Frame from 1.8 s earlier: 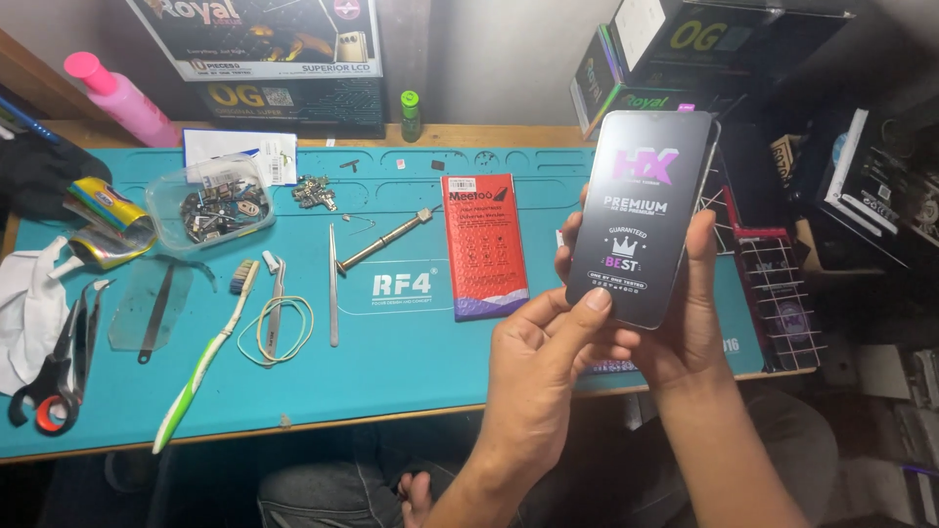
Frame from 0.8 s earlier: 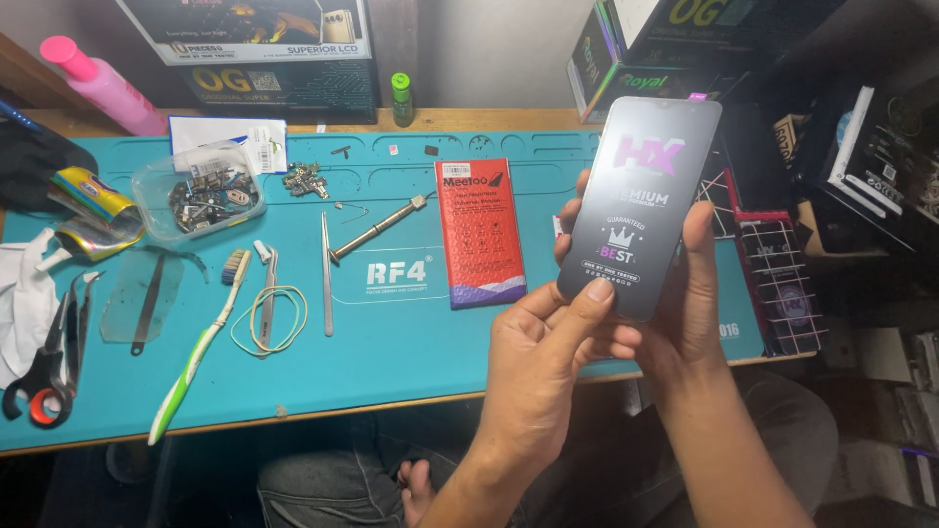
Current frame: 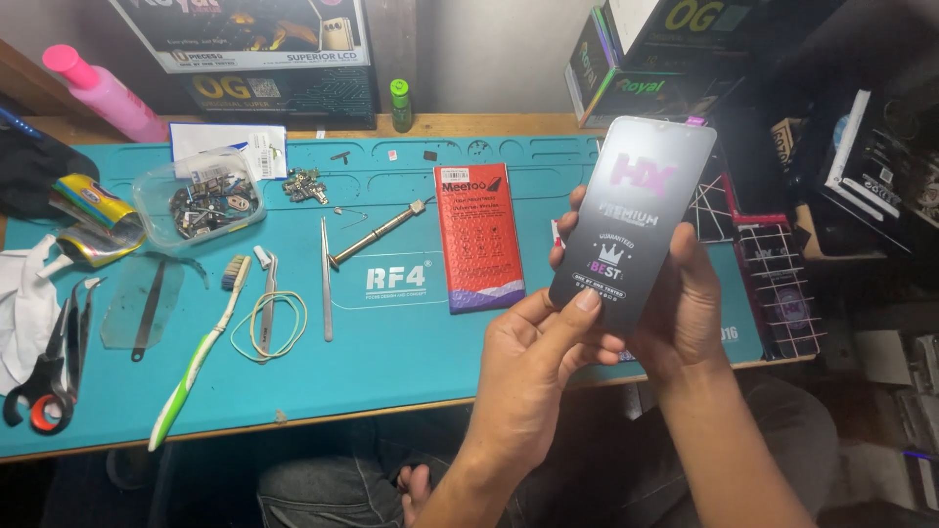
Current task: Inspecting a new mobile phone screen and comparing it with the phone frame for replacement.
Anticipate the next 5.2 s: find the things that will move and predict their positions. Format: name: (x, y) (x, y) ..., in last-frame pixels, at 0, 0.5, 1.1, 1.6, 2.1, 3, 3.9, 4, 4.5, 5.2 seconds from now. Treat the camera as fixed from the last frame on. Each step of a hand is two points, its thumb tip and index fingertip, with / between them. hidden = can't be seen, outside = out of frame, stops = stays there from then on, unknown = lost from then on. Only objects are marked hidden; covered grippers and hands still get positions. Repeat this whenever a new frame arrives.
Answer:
replacement phone screen with HX film: (632, 220) (589, 230) (590, 232) (589, 236) (587, 244) (515, 240) (493, 253) stops
black perforated phone frame: hidden hidden hidden hidden hidden (580, 231) (644, 219) (647, 220) (651, 221) (642, 225)
left hand: (594, 296)/(604, 299) (568, 295)/(568, 284) (559, 293)/(564, 293) (552, 300)/(567, 306) (561, 292)/(570, 314) (537, 293)/(538, 249) (497, 332)/(488, 233) (499, 342)/(479, 226) (531, 334)/(506, 247) (526, 331)/(504, 253)
right hand: (686, 234)/(581, 197) (599, 234)/(604, 162) (584, 242)/(614, 167) (599, 238)/(601, 175) (603, 242)/(591, 187) (598, 209)/(588, 159) (700, 200)/(617, 169) (702, 200)/(620, 168) (707, 203)/(623, 170) (697, 207)/(613, 176)

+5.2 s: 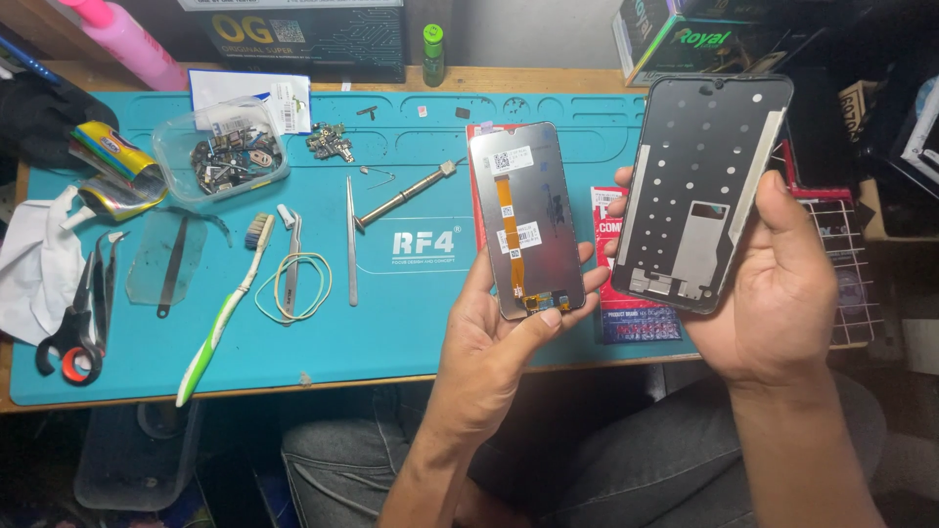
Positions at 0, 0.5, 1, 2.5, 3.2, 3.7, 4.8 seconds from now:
replacement phone screen with HX film: (527, 220) (524, 219) (531, 224) (516, 228) (605, 249) (603, 257) (610, 243)
black perforated phone frame: (701, 194) (697, 196) (700, 195) (647, 250) (662, 250) stops
left hand: (564, 306)/(540, 221) (561, 306)/(545, 225) (564, 303)/(550, 230) (507, 275)/(533, 238) (594, 292)/(567, 238) (576, 266)/(573, 266) (572, 288)/(601, 290)
right hand: (773, 173)/(670, 137) (766, 176)/(668, 141) (768, 176)/(669, 144) (654, 226)/(641, 210) (623, 250)/(588, 218) (631, 265)/(592, 230) (610, 254)/(591, 197)

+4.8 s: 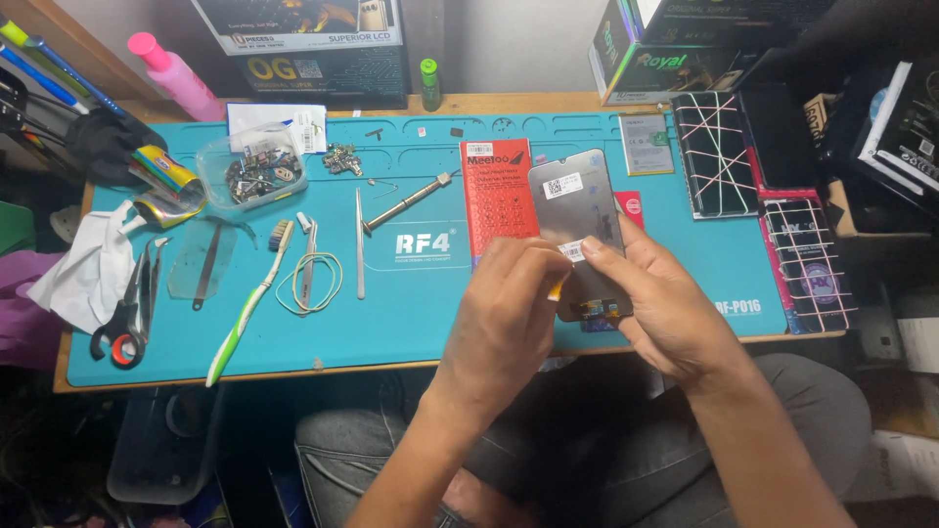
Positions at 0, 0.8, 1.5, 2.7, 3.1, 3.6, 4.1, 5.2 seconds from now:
replacement phone screen with HX film: (581, 235) (591, 228) (593, 218) (498, 245) (465, 240) (442, 240) (418, 224) (499, 230)
black perforated phone frame: (613, 230) (613, 230) (613, 230) (613, 230) (608, 238) (641, 254) (584, 259) (579, 256)
left hand: (549, 274)/(571, 272) (547, 292)/(571, 278) (547, 299)/(571, 298) (459, 241)/(526, 226) (435, 243)/(478, 212) (439, 247)/(443, 222) (456, 239)/(376, 206) (550, 289)/(485, 209)
right hand: (582, 244)/(568, 200) (597, 231)/(577, 200) (596, 225)/(575, 189) (617, 238)/(634, 187) (596, 252)/(621, 202) (675, 221)/(610, 230) (617, 244)/(562, 219) (601, 251)/(594, 201)

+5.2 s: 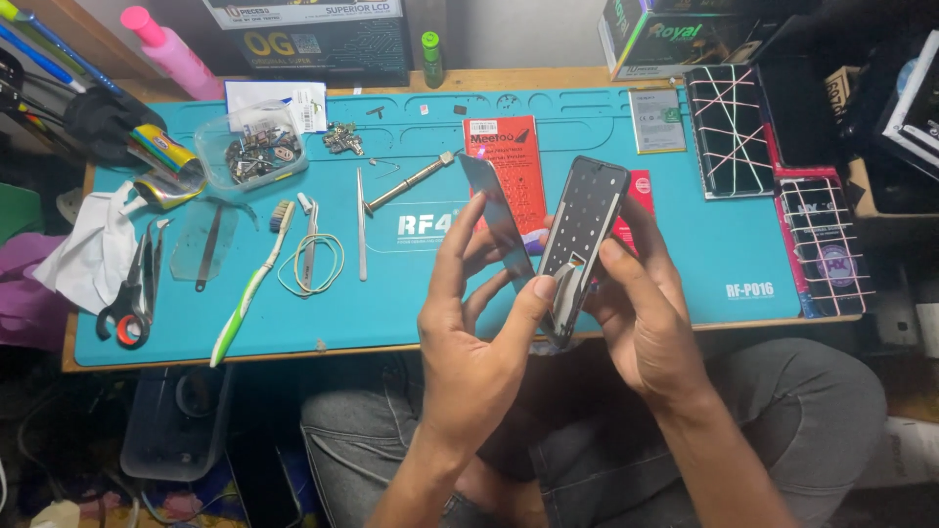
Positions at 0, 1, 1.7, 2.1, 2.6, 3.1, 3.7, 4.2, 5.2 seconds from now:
replacement phone screen with HX film: (496, 220) (534, 234) (559, 240) (570, 249) (576, 258) (573, 260) (577, 277) (580, 282) (699, 290)
black perforated phone frame: (578, 249) (582, 233) (589, 240) (595, 249) (600, 258) (593, 270) (590, 280) (597, 286) (708, 291)
left hand: (549, 282)/(481, 197) (567, 293)/(527, 205) (582, 299)/(553, 216) (588, 310)/(564, 223) (593, 319)/(572, 233) (586, 323)/(570, 235) (583, 316)/(571, 244) (591, 320)/(579, 246) (701, 310)/(690, 258)
right hand: (605, 241)/(599, 188) (599, 235)/(591, 185) (595, 247)/(590, 192) (586, 271)/(584, 193) (583, 276)/(565, 217) (585, 278)/(564, 214) (581, 268)/(564, 220) (592, 269)/(572, 224) (694, 274)/(680, 231)

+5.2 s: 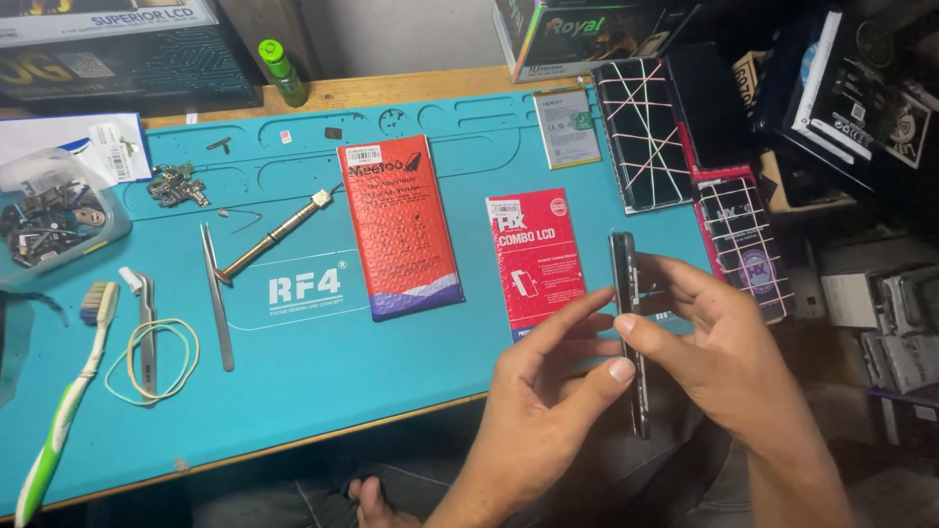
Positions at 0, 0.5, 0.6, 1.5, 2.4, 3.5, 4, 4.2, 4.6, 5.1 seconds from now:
replacement phone screen with HX film: (627, 331) (623, 335) (623, 337) (621, 347) (585, 312) (633, 306) (620, 308) (617, 307) (613, 307) (535, 303)
black perforated phone frame: (635, 334) (632, 336) (631, 340) (630, 348) (614, 315) hidden hidden hidden hidden hidden
left hand: (630, 365)/(614, 293) (618, 355)/(601, 292) (590, 343)/(598, 293) (574, 309)/(577, 268) (588, 435)/(568, 331) (576, 404)/(598, 375) (574, 412)/(589, 376) (570, 414)/(590, 379) (567, 412)/(583, 377) (506, 385)/(536, 368)
right hand: (619, 315)/(601, 256) (619, 334)/(623, 255) (617, 338)/(621, 257) (615, 339)/(617, 261) (600, 302)/(581, 234) (720, 327)/(581, 200) (697, 327)/(569, 198) (692, 325)/(565, 195) (693, 325)/(560, 202) (590, 295)/(499, 231)

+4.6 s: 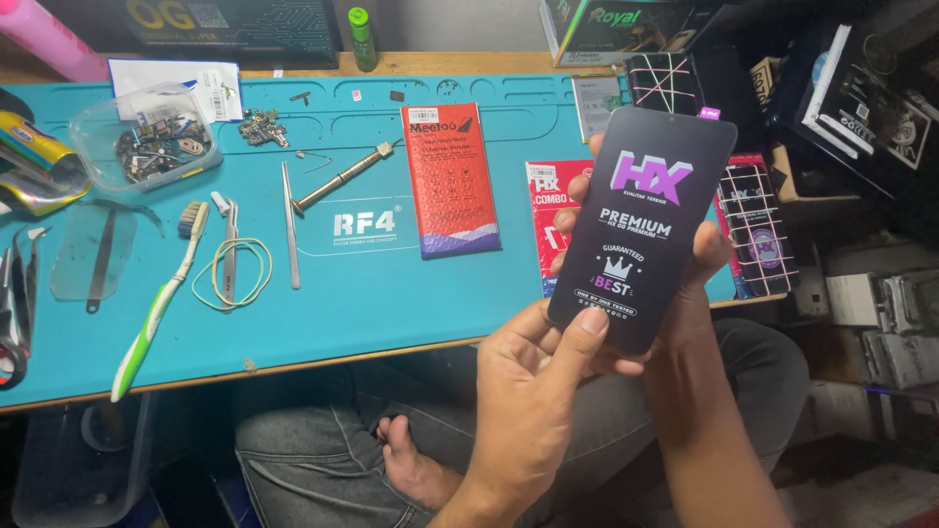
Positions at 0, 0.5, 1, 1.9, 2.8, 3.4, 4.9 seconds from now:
replacement phone screen with HX film: (643, 229) (578, 221) (551, 224) (558, 224) (560, 214) (574, 204) (566, 212)
left hand: (600, 310)/(612, 294) (549, 290)/(571, 287) (524, 291)/(540, 282) (535, 293)/(493, 243) (527, 256)/(544, 255) (556, 243)/(576, 266) (521, 255)/(559, 255)
right hand: (711, 235)/(600, 149) (631, 196)/(550, 165) (569, 227)/(591, 132) (581, 210)/(567, 163) (583, 204)/(556, 164) (595, 209)/(587, 150) (613, 173)/(534, 179)

